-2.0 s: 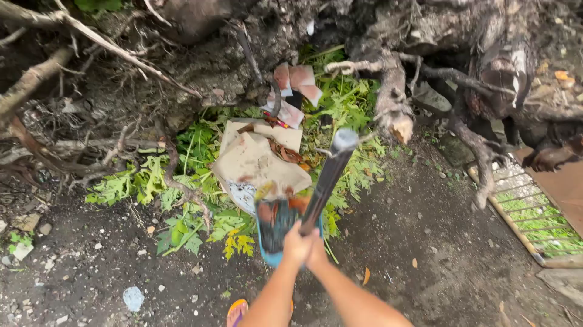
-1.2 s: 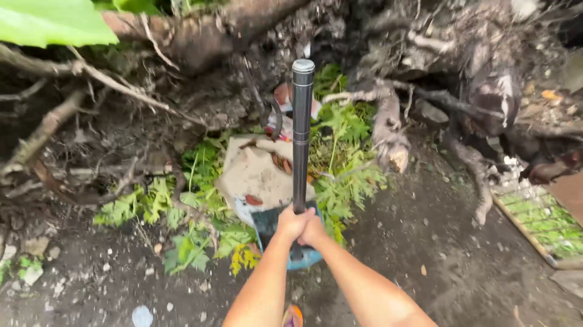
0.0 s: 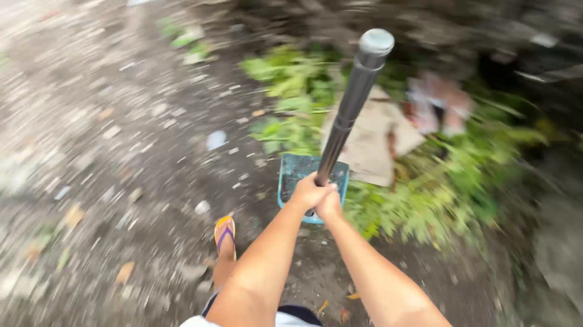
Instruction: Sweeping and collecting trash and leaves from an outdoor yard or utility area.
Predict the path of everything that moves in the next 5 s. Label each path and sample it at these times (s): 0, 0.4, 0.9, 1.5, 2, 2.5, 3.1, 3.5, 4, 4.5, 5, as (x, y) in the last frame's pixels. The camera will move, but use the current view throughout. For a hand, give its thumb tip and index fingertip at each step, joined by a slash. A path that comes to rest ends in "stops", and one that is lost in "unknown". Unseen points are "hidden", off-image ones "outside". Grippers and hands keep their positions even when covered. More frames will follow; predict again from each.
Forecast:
teal dustpan with long black handle: (312, 182) (166, 186) outside outside outside outside hidden hidden hidden hidden hidden
left hand: (334, 188)/(324, 184) (179, 164)/(176, 164) outside outside outside outside unknown
right hand: (316, 186)/(313, 186) (177, 173)/(183, 169) outside outside outside unknown

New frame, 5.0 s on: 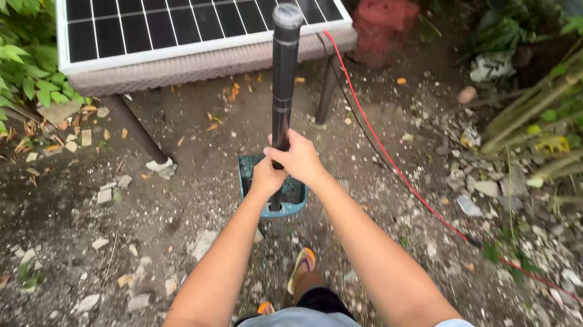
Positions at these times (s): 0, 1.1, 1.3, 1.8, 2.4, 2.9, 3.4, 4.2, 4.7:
teal dustpan with long black handle: (274, 186) (259, 94) (262, 88) (270, 81) (271, 75) (272, 73) (270, 78) (285, 89) (370, 129)
oval green leaf: hidden outside outside outside outside outside outside (311, 72) (386, 151)
left hand: (292, 168)/(283, 156) (257, 44)/(253, 57) (252, 38)/(250, 52) (253, 38)/(251, 52) (256, 38)/(254, 53) (255, 39)/(254, 53) (252, 42)/(250, 58) (304, 69)/(297, 77) (362, 131)/(368, 126)
right hand: (267, 151)/(274, 139) (249, 19)/(244, 16) (244, 12)/(239, 11) (247, 9)/(243, 9) outside outside outside (320, 78)/(319, 78) (391, 162)/(391, 161)

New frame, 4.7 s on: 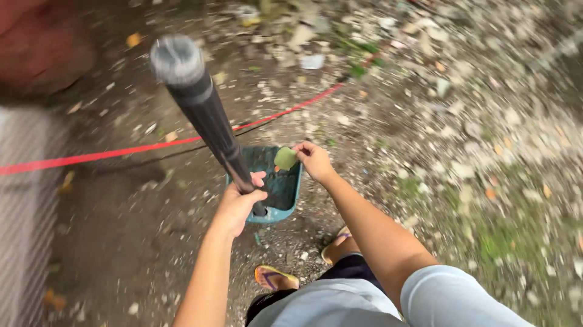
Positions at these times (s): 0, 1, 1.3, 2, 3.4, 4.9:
teal dustpan with long black handle: (264, 183) (500, 115) (503, 80) (536, 24) outside outside
left hand: (264, 196)/(260, 185) (487, 115)/(492, 108) (501, 82)/(504, 76) (530, 28)/(531, 22) outside outside
right hand: (297, 154)/(294, 152) (500, 134)/(497, 131) (537, 75)/(532, 71) (567, 13)/(562, 8) outside outside

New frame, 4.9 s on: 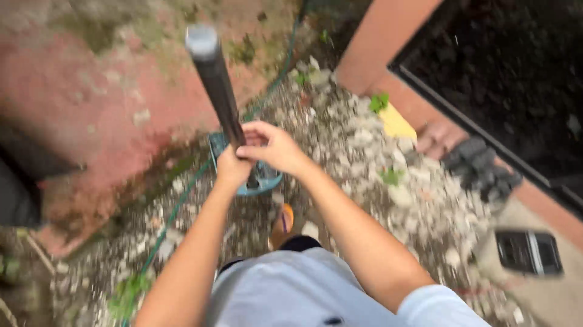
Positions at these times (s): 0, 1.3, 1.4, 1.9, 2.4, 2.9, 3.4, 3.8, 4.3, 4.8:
teal dustpan with long black handle: (246, 165) outside outside outside outside outside outside outside outside outside
left hand: (253, 153)/(251, 142) outside outside outside outside outside outside outside outside outside
right hand: (242, 153)/(237, 131) outside outside outside outside outside outside outside outside outside

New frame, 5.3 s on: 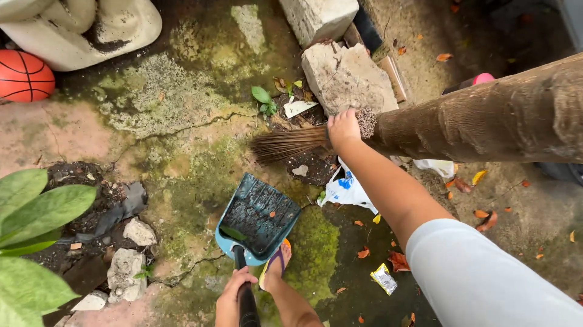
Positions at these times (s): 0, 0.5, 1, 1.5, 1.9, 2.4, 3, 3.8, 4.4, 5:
teal dustpan with long black handle: (257, 220) (257, 244) (299, 243) (366, 224) (421, 188) (462, 167) (454, 162) (440, 175) (419, 199) (468, 198)
brown stick broom: (312, 138) (317, 200) (390, 252) (498, 293) (551, 217) (524, 213) (494, 221) (471, 232) (457, 276) (505, 234)
oval green leaf: (233, 233) (230, 255) (275, 246) (348, 226) (404, 190) (448, 160) hidden hidden hidden hidden
white plastic bag with blue logo: (350, 189) (350, 189) (376, 186) (403, 226) stops
crumpled clear plastic bag: (435, 166) (435, 166) (435, 166) (435, 166) (435, 166) (436, 156) (399, 163) (386, 183) (361, 203) (415, 190)
printed foil snack wrapper: (471, 134) (471, 134) (471, 134) (471, 134) (471, 134) (444, 136) (438, 140) (421, 154) (366, 177) (405, 170)
narrow yellow leaf: (478, 177) (478, 177) (478, 177) (478, 177) (478, 177) (478, 177) (478, 177) (478, 177) (478, 177) (431, 172)
left hand: (249, 286)/(253, 281) (244, 302)/(248, 296) (268, 283)/(273, 279) (334, 258)/(341, 250) (393, 213)/(397, 206) (437, 189)/(446, 183) (432, 183)/(439, 178) (414, 204)/(421, 196) (389, 227)/(398, 221) (441, 213)/(451, 208)
right hand: (334, 132)/(331, 114) (332, 235)/(346, 226) (401, 299)/(410, 280) outside (577, 260)/(571, 246) outside/(562, 234) (547, 266)/(532, 242) (525, 288)/(512, 260) outside/(505, 321) (531, 271)/(520, 258)

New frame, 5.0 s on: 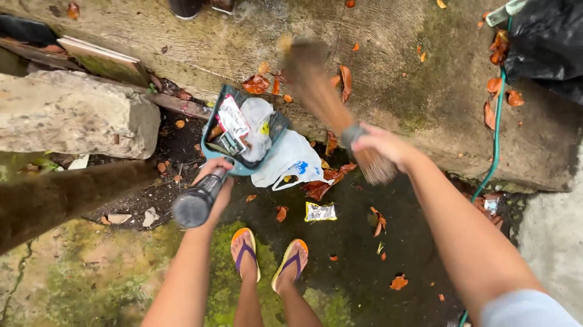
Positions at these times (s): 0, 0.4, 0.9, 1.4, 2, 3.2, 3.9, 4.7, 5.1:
teal dustpan with long black handle: (240, 133) (245, 127) (247, 129) (260, 136) (268, 137) (236, 171) (208, 175) (221, 178) (256, 176)
brown stick broom: (332, 111) (333, 117) (329, 164) (399, 134) (342, 174) (308, 216) (307, 218) (253, 255) (296, 274)
white plastic bag with blue logo: (291, 161) (291, 161) (291, 161) (291, 161) (291, 161) (291, 161) (273, 149) (222, 153) (253, 160)
crumpled clear plastic bag: (257, 127) (261, 131) (258, 134) (265, 139) (266, 148) (223, 185) (203, 190) hidden hidden
printed foil snack wrapper: (231, 118) (236, 120) (234, 115) (247, 118) (249, 116) (235, 153) (217, 160) hidden hidden
narrow yellow leaf: (253, 93) (227, 121) (220, 122) (232, 121) (234, 123) (220, 150) (200, 155) hidden hidden
long orange-brown leaf: (346, 83) (346, 83) (346, 83) (346, 83) (271, 131) (236, 179) (219, 186) hidden hidden
small orange leaf: (334, 81) (334, 81) (334, 81) (334, 81) hidden (256, 188) (236, 195) hidden hidden
broad red-brown leaf: (256, 84) (244, 106) (234, 123) (245, 124) (250, 124) (230, 157) (209, 162) hidden hidden
left hand: (231, 177)/(230, 166) (234, 176)/(232, 165) (228, 182)/(228, 172) (234, 186)/(235, 178) (250, 188)/(252, 178) (189, 202)/(198, 193) (146, 208)/(156, 200) (194, 196)/(191, 187) (221, 194)/(221, 186)
right hand: (359, 144)/(358, 126) (359, 156)/(357, 133) (356, 202)/(361, 179) (400, 162)/(400, 152) (374, 221)/(371, 191) (306, 243)/(310, 238) (309, 256)/(318, 248) outside/(281, 294) outside

